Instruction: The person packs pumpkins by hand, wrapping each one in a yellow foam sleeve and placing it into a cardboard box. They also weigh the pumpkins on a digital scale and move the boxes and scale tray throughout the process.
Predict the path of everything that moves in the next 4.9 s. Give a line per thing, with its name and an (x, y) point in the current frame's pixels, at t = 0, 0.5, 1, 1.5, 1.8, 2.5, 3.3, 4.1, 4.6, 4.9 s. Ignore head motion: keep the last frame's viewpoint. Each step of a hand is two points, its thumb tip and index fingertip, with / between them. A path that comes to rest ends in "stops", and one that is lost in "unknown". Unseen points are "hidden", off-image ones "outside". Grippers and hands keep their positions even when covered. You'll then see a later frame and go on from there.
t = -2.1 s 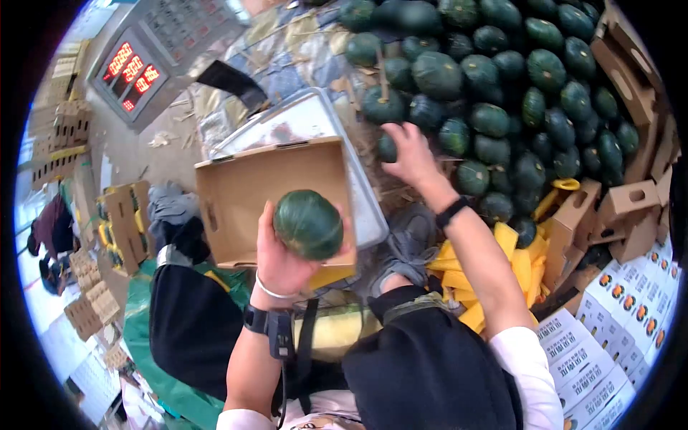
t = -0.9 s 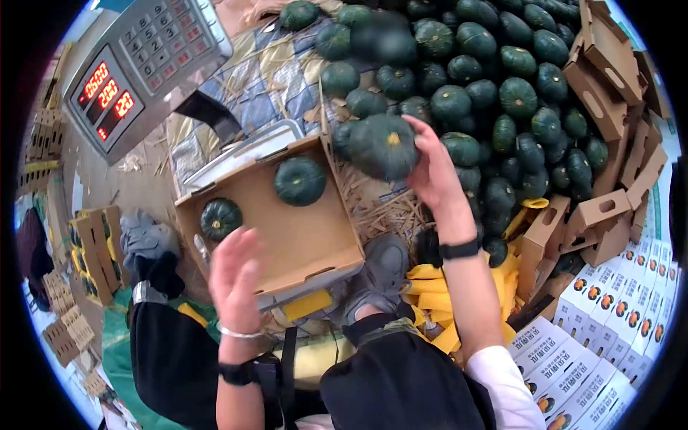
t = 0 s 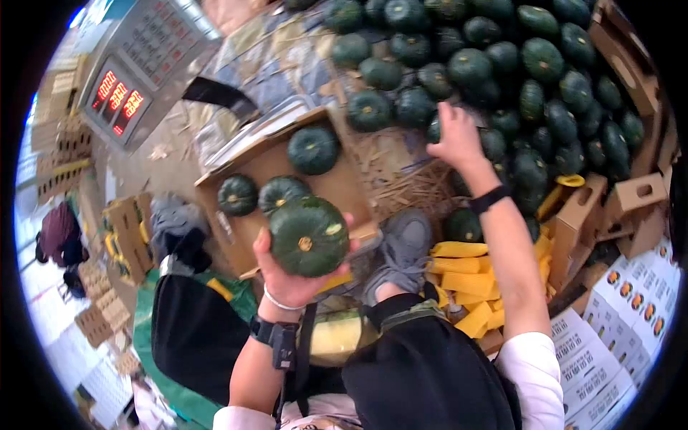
mottled green pumpkin: (308, 236) (251, 239) (251, 243) (251, 243) (251, 243) (251, 243) (241, 350) (225, 352) (236, 368) (231, 375)
dark green pumpkin: (442, 129) (328, 208) stops
yellow foam net sleeve: (338, 282) (338, 282) (331, 276) (290, 425) (273, 392) (241, 394) (231, 321) (220, 341) (245, 343) (236, 352)
left hand: (253, 227)/(316, 200) (226, 233)/(233, 219) (330, 301)/(330, 283) outside/(271, 416) (262, 384)/(272, 375) (197, 374)/(221, 346) (199, 326)/(213, 318) (238, 376)/(197, 326) (198, 346)/(221, 328) (207, 377)/(188, 340)
right hand: (433, 146)/(446, 106) (337, 219)/(343, 180) (538, 268)/(539, 253) outside (262, 393)/(260, 388) (262, 397)/(256, 383) (226, 316)/(236, 314) (248, 372)/(198, 341) (227, 377)/(231, 341) (236, 382)/(230, 343)

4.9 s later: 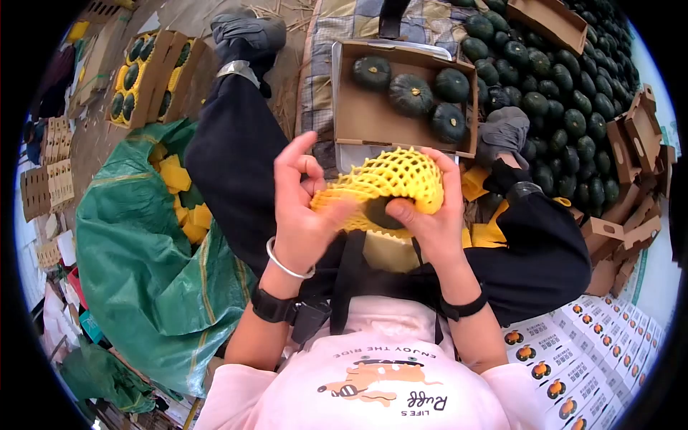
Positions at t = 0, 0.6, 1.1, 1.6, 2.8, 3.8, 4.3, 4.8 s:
small dark green pumpkin: (372, 73) (372, 73) (372, 73) (372, 73) (372, 73) (372, 73) (357, 72) (363, 163)
mottled green pumpkin: (387, 202) (378, 192) (365, 100) (349, 118) stops
yellow foam net sleeve: (385, 183) (388, 145) (349, 86) stops
yellow foam net sleeve: hidden hidden hidden hidden hidden (371, 177) (363, 96) (362, 126)
left hand: (353, 195)/(322, 145) (375, 208)/(360, 158) (334, 123)/(320, 101) (320, 136)/(321, 111) (381, 204)/(387, 174) (357, 155)/(370, 125) (349, 78)/(347, 82) (317, 116)/(364, 117)
right hand: (378, 220)/(413, 158) (385, 229)/(410, 152) (359, 129)/(364, 84) (364, 163)/(370, 142) (418, 207)/(415, 193) (404, 197)/(403, 169) (369, 67)/(375, 63) (393, 100)/(386, 116)

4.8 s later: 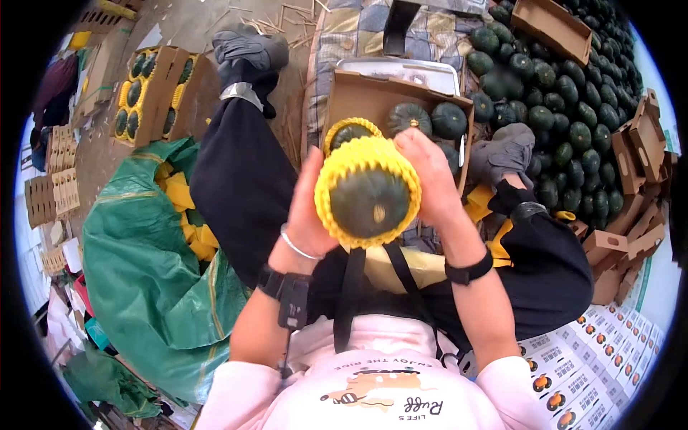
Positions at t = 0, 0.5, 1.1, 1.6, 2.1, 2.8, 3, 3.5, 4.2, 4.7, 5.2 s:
small dark green pumpkin: (369, 200) (365, 211) (352, 84) (358, 108) stops
mottled green pumpkin: (351, 137) (351, 137) (351, 137) (351, 137) (357, 154) (369, 216) (362, 257) (377, 241) (362, 214) (349, 154) (354, 152)
yellow foam net sleeve: (351, 123) (351, 123) (351, 123) (351, 123) (360, 135) (412, 218) (402, 257) (388, 214) (344, 216) (337, 162) (365, 147)
yellow foam net sleeve: (368, 161) (364, 172) (341, 83) (356, 90) stops
left hand: (322, 154)/(370, 155) (355, 227)/(338, 169) (327, 138)/(321, 134) (325, 144)/(322, 140) (352, 165)/(341, 145) (343, 199)/(348, 176) (298, 183)/(342, 175) (346, 207)/(370, 194) (377, 241)/(335, 180) (327, 164)/(326, 146) (332, 162)/(326, 139)
right hand: (399, 139)/(392, 153) (378, 254)/(386, 168) (344, 109)/(343, 75) (353, 138)/(362, 111) (363, 145)/(363, 148) (380, 208)/(374, 169) (379, 266)/(372, 196) (401, 222)/(400, 188) (363, 252)/(352, 188) (349, 175)/(335, 138) (412, 168)/(415, 157)

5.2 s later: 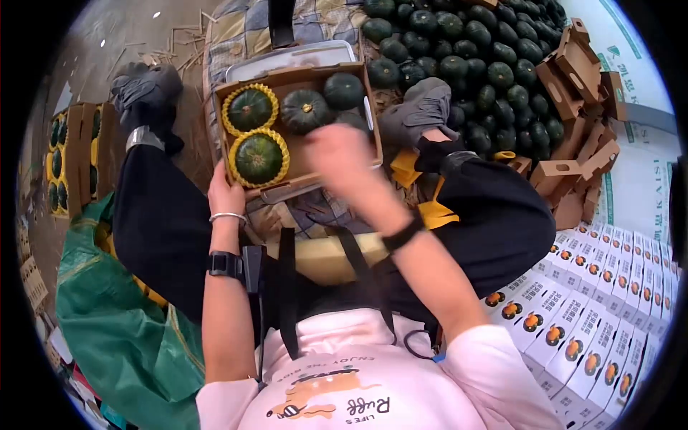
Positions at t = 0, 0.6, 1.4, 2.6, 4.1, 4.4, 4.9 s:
grey-green pumpkin: (304, 111) (304, 111) (304, 111) (304, 111) (270, 192) (288, 135) (297, 121)
yellow foam net sleeve: (405, 168) (379, 197) (311, 272) (311, 210) (245, 196) (270, 135) (296, 97)
left hand: (240, 173)/(229, 152) (273, 177)/(247, 141) (340, 247)/(331, 211) (266, 169)/(297, 155) (282, 225)/(231, 168) (240, 165)/(215, 145) (218, 148)/(216, 152)
right hand: (315, 156)/(316, 143) (393, 160)/(400, 150) (331, 247)/(300, 220) (339, 202)/(330, 198) (282, 239)/(253, 163) (282, 169)/(274, 117) (321, 168)/(322, 143)

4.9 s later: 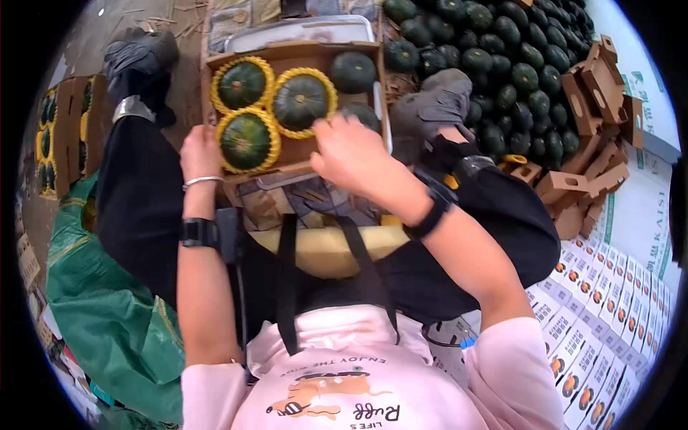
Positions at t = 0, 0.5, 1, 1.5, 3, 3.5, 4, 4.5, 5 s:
grey-green pumpkin: (301, 102) (301, 102) (301, 102) (301, 102) (301, 102) (301, 102) (297, 88) stops
dark green pumpkin: (360, 118) (360, 118) (360, 118) (360, 118) (315, 228) (310, 208) (342, 125) (354, 126) (354, 126)
yellow foam net sleeve: hidden (393, 192) (327, 255) (332, 230) (317, 185) (290, 210) (324, 125) (354, 102) (354, 102)
yellow foam net sleeve: hidden hidden hidden hidden hidden (398, 218) (398, 218) (362, 219) (329, 272)
left hand: (211, 127)/(209, 131) (267, 190)/(264, 166) (322, 236)/(324, 233) (294, 220)/(291, 193) (302, 258)/(275, 181) (316, 227)/(272, 158) (310, 117)/(327, 83) (336, 198)/(331, 152) (317, 246)/(316, 232)
right hand: (325, 160)/(329, 131) (390, 181)/(392, 170) (352, 234)/(350, 217) (362, 225)/(379, 219) (350, 260)/(338, 177) (308, 238)/(306, 179) (333, 144)/(336, 110) (368, 215)/(367, 207) (329, 231)/(336, 220)

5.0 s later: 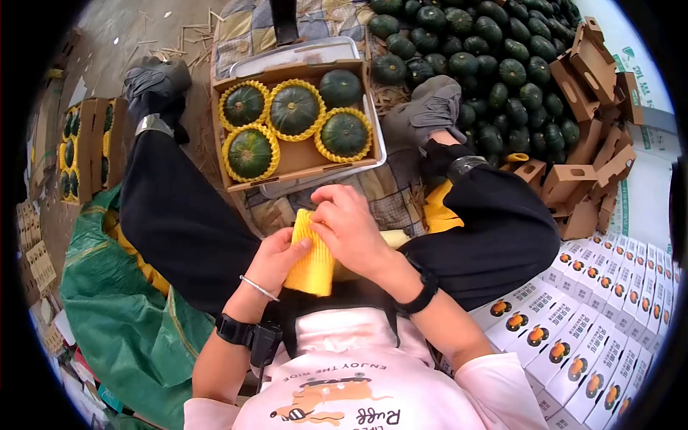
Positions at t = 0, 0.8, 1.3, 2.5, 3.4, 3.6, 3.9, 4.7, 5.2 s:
dark green pumpkin: (341, 89) (341, 89) (341, 89) (328, 120) (302, 206) (304, 202) (304, 181) (335, 90) (367, 104)
yellow foam net sleeve: (312, 254) (326, 181) (326, 193) (321, 105) (294, 173) (297, 163) (283, 181) (327, 81) (382, 93)
left hand: (309, 239)/(310, 229) (238, 164)/(243, 136) (298, 176)/(302, 138) (293, 101)/(301, 97) (293, 227)/(278, 176) (293, 222)/(270, 168) (312, 202)/(275, 155) (319, 178)/(316, 174) (342, 202)/(347, 190)
right hand: (316, 221)/(321, 210) (355, 178)/(353, 160) (354, 189)/(333, 172) (347, 85)/(358, 81) (317, 221)/(319, 161) (318, 240)/(319, 154) (301, 216)/(288, 155) (327, 115)/(321, 88) (494, 247)/(505, 245)

